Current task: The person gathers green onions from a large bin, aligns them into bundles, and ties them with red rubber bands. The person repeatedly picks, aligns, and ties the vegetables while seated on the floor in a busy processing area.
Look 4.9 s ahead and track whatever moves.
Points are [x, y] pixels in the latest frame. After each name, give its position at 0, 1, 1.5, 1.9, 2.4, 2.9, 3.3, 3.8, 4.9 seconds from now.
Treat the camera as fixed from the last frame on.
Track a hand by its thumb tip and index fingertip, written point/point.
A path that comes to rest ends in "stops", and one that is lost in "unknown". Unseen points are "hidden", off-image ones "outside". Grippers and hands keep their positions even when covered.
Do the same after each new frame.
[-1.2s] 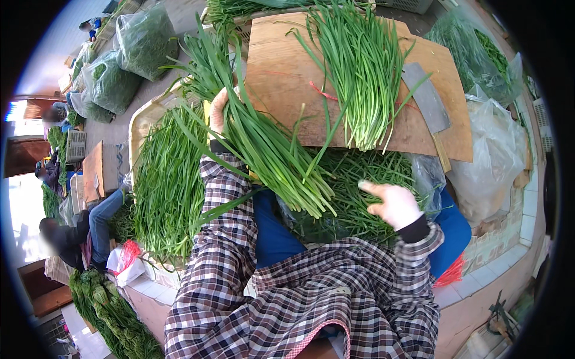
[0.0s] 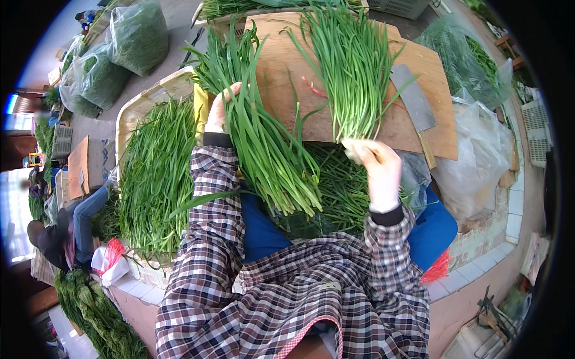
bunch of green onions: [255, 128] [252, 123] [246, 121] [268, 127] [263, 129] [274, 127] [270, 126] [276, 128] [279, 125]
left hand: [232, 87]/[242, 85] [229, 82]/[238, 79] [216, 81]/[223, 81] [246, 87]/[255, 86] [240, 89]/[245, 91] [243, 88]/[250, 90] stops
right hand: [356, 149]/[352, 142] [315, 173]/[324, 149] [339, 200]/[345, 170] [340, 182]/[334, 189] [323, 161]/[308, 148] [348, 199]/[346, 175] [319, 157]/[310, 141] [343, 152]/[340, 146] [360, 196]/[356, 190]

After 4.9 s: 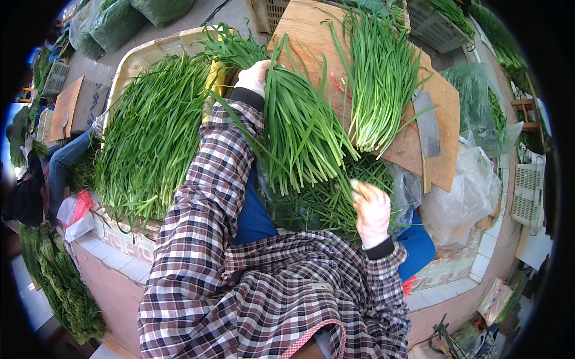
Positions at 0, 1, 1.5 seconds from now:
right hand: [358, 200]/[357, 193] [322, 172]/[334, 153] [325, 169]/[322, 148]

